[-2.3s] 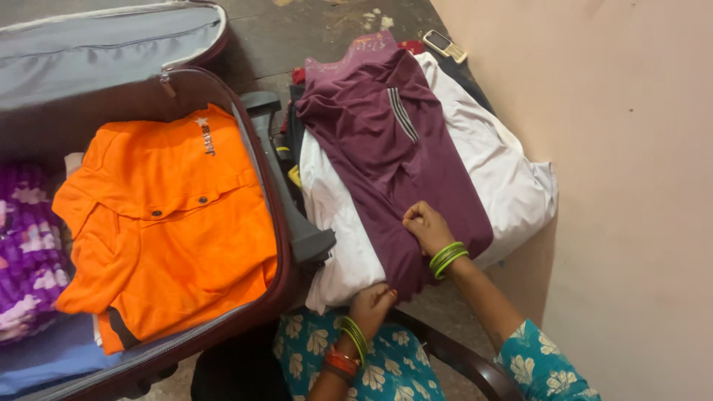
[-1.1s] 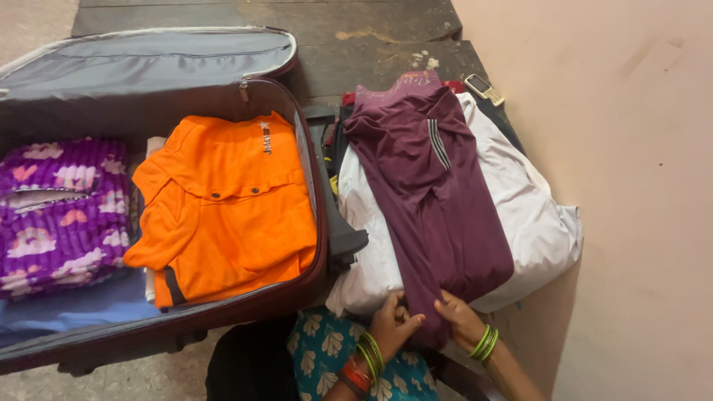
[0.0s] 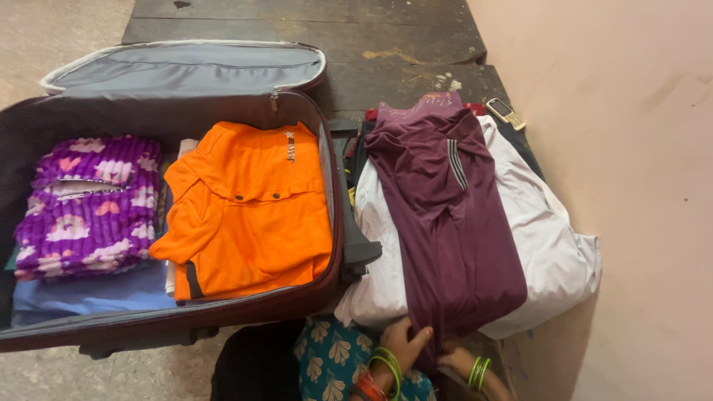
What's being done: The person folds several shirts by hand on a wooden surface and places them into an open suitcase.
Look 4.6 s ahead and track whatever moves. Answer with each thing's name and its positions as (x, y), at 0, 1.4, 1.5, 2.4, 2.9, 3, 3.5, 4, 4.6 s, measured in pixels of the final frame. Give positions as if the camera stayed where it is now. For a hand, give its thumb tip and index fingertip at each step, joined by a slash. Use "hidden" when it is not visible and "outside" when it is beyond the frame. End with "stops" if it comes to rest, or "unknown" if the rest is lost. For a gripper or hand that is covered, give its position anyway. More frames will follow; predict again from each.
maroon polo shirt: (443, 217) (422, 185) (422, 182) (423, 170) (441, 175) (445, 176) (422, 173) (426, 187) (426, 187)
left hand: (427, 329)/(418, 327) (368, 138)/(355, 134) (372, 136)/(360, 132) (365, 114)/(358, 115) (432, 171)/(423, 137) (431, 176)/(420, 144) (404, 147)/(390, 122) (420, 168)/(405, 142) (422, 234)/(411, 201)
right hand: (432, 362)/(427, 356) (446, 158)/(450, 158) (444, 153)/(453, 152) (453, 143)/(462, 140) (459, 124)/(465, 134) (467, 120)/(472, 130) (421, 171)/(434, 140) (424, 171)/(444, 141) (428, 173)/(448, 148)

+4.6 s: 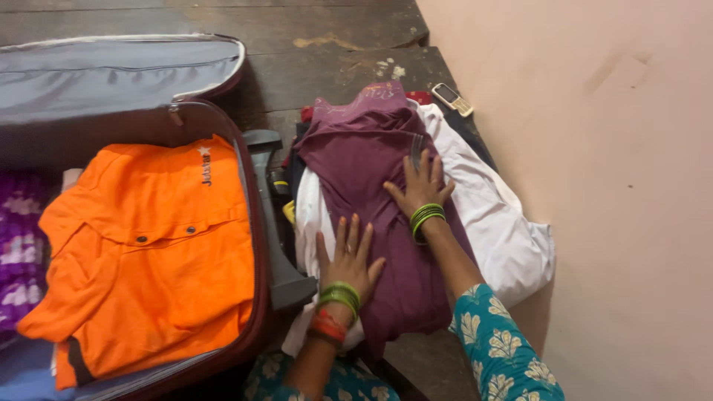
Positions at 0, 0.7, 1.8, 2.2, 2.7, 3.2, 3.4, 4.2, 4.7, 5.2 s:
maroon polo shirt: (373, 206) (376, 204) (388, 199) stops
left hand: (382, 255)/(367, 219) (389, 269)/(372, 230) (385, 263)/(354, 226) (387, 262)/(354, 225) (387, 262)/(356, 225) (396, 273)/(381, 234) (395, 271)/(381, 232) (393, 267)/(380, 228) (392, 267)/(380, 229) (387, 359)/(382, 342)
right hand: (385, 184)/(404, 156) (313, 125)/(320, 119) (319, 143)/(332, 114) (335, 206)/(337, 169) (317, 151)/(324, 120) (347, 191)/(355, 159) (348, 177)/(357, 146) (384, 164)/(399, 136) (409, 258)/(423, 223) (456, 332)/(472, 313)

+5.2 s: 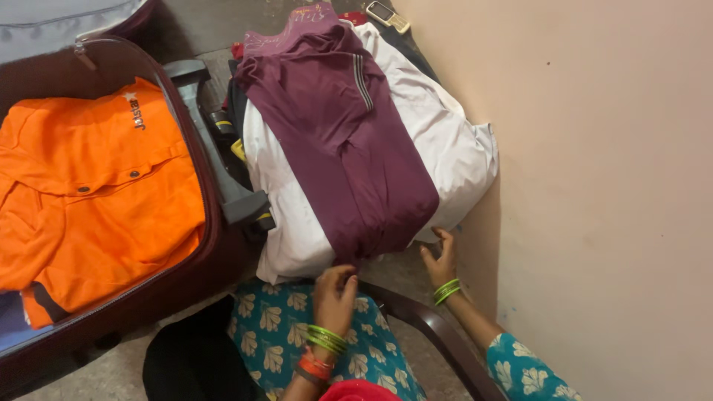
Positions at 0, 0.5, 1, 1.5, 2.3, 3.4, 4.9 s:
left hand: (354, 274)/(347, 261) (362, 275)/(348, 272) (366, 272)/(359, 268) (372, 266)/(365, 270) (316, 220)/(332, 210) (328, 176)/(322, 173) (316, 166)/(297, 139)
right hand: (419, 245)/(433, 226) (408, 242)/(418, 220) (409, 273)/(408, 250) (438, 268)/(426, 258) (463, 168)/(446, 158) (391, 156)/(387, 145) (410, 133)/(412, 118)

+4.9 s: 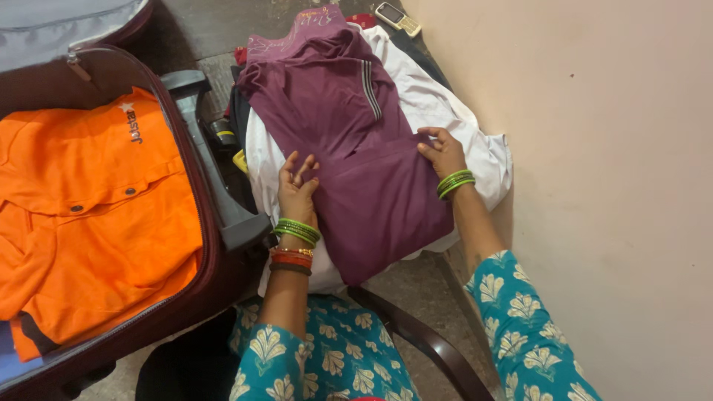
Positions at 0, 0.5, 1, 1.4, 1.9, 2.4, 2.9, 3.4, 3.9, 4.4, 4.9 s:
left hand: (319, 181)/(300, 152) (327, 173)/(311, 153) (331, 185)/(329, 182) (341, 250)/(328, 242) (360, 282)/(350, 272) (341, 279)/(343, 278) (331, 203)/(321, 206) (362, 203)/(359, 183) (327, 184)/(319, 180) (356, 201)/(349, 171) (356, 201)/(350, 172)
right hand: (417, 147)/(419, 131) (417, 149)/(419, 145) (416, 146)/(416, 146) (423, 167)/(434, 147) (448, 227)/(455, 220) (455, 225)/(456, 225) (376, 205)/(386, 171) (370, 206)/(374, 171) (417, 150)/(423, 142) (403, 143)/(403, 140) (356, 200)/(351, 162)

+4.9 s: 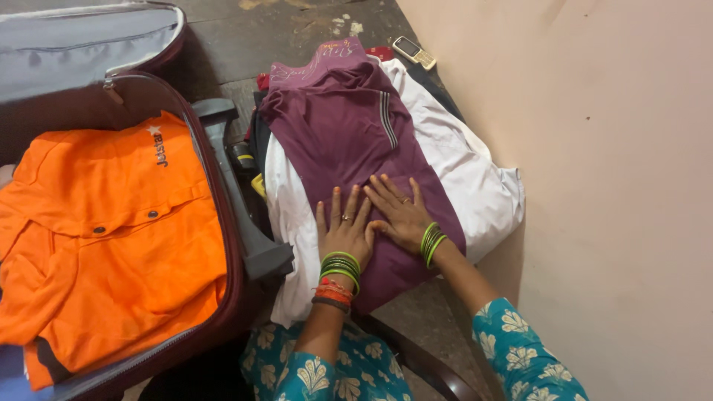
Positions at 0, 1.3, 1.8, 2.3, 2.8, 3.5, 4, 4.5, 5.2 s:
maroon polo shirt: (359, 173) (359, 173) (367, 182) (384, 240) (371, 200) (363, 187) (362, 183) (359, 150) (342, 143)
left hand: (371, 225)/(366, 196) (378, 264)/(363, 219) (363, 314)/(390, 282) (386, 386)/(415, 348) (347, 234)/(355, 246) (316, 207)/(317, 219) (327, 191)/(314, 190) (291, 108)/(281, 106) (350, 225)/(342, 183)
right hand: (371, 224)/(367, 186) (462, 230)/(475, 207) (455, 255)/(448, 253) (514, 298)/(510, 276) (480, 245)/(479, 217) (439, 182)/(434, 183) (419, 174)/(414, 171) (403, 101)/(398, 93) (398, 153)/(409, 133)

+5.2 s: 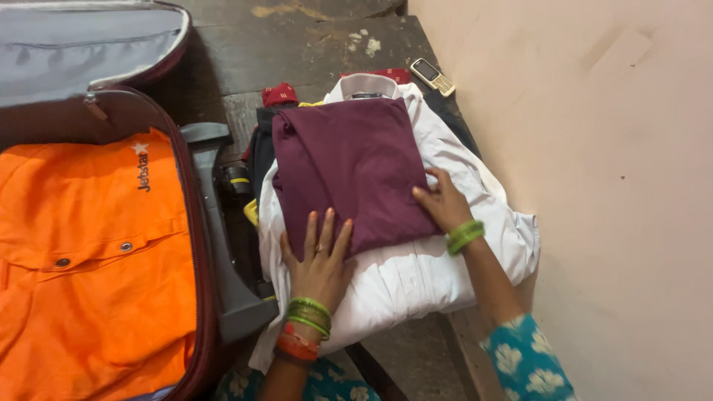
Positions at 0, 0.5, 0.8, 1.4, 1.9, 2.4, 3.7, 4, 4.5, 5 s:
maroon polo shirt: (354, 176) (352, 170) (434, 250) (394, 240) (367, 220) stops
left hand: (355, 265)/(350, 219) (343, 218)/(350, 201) (357, 225)/(347, 210) (328, 181)/(328, 180) (367, 214)/(358, 176) (361, 181)/(350, 147) (387, 294)/(394, 266) (385, 275)/(376, 243) (358, 220)/(328, 189) (300, 221)/(296, 227)
right hand: (412, 191)/(426, 168) (443, 204)/(430, 185) (528, 163)/(528, 158) (413, 158)/(420, 152) (368, 201)/(379, 161) (371, 180)/(379, 145) (408, 285)/(397, 265) (421, 259)/(423, 227) (390, 216)/(413, 182) (434, 189)/(439, 188)

